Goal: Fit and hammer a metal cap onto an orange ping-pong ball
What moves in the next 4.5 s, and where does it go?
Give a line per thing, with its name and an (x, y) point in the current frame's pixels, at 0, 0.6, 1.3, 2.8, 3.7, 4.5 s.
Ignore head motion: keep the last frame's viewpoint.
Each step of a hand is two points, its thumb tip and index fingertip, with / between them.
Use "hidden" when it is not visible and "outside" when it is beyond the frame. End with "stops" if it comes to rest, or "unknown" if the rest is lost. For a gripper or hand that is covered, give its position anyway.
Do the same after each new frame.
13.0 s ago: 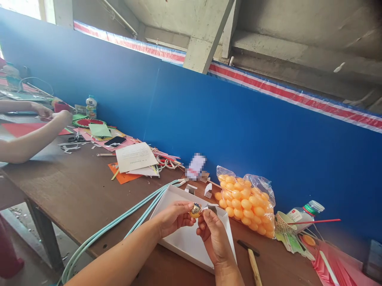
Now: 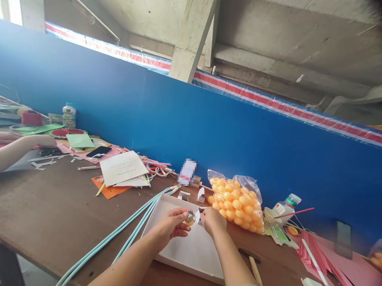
right hand: (203, 215)/(203, 219) (203, 218)/(200, 219) (205, 223)/(202, 223) (202, 212)/(202, 214) (207, 212)/(207, 216) (202, 216)/(200, 214)

